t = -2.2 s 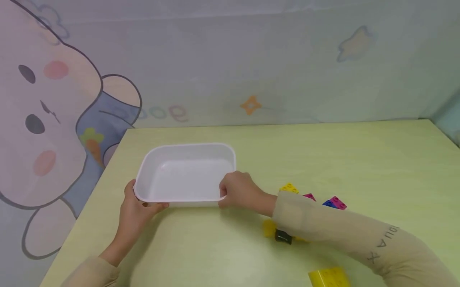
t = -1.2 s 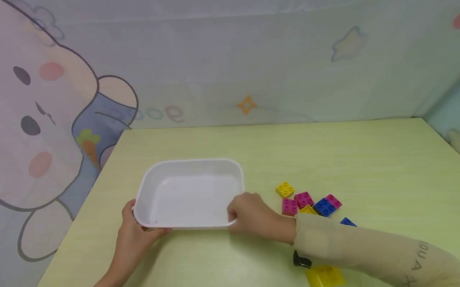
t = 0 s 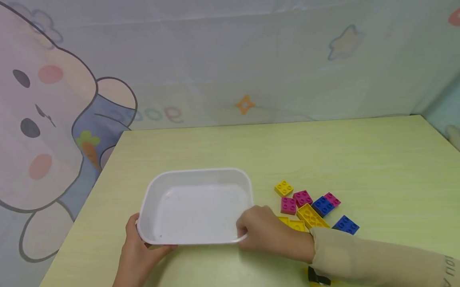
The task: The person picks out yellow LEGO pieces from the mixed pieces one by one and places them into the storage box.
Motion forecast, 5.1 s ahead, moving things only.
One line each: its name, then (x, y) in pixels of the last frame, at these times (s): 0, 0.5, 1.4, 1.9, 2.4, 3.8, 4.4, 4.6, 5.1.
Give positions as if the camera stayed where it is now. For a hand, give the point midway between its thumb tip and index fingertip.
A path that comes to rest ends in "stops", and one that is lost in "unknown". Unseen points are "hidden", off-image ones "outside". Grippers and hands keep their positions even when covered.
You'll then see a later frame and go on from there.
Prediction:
white plastic storage box: (196, 207) (200, 212) (200, 213) stops
left hand: (173, 220) (175, 225) (171, 226) (162, 203) (165, 198) stops
right hand: (246, 235) (249, 242) (250, 244) (250, 244) (249, 243) (275, 217) (268, 221) stops

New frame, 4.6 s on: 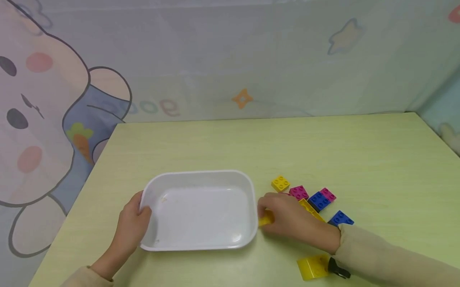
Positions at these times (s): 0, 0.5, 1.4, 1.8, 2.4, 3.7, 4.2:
small yellow sloped brick: (266, 218) (266, 219) (266, 221) (267, 220) (270, 215) (265, 205) (253, 203)
right hand: (265, 217) (267, 218) (272, 220) (273, 219) (277, 216) (270, 204) (260, 202)

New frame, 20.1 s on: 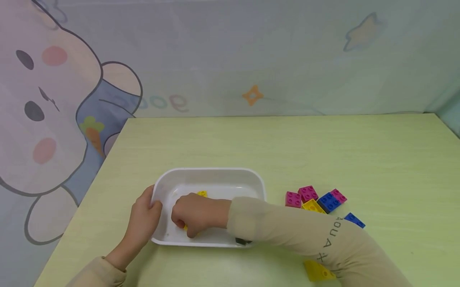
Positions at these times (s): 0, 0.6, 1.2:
right hand: (199, 222) (197, 213) (206, 199)

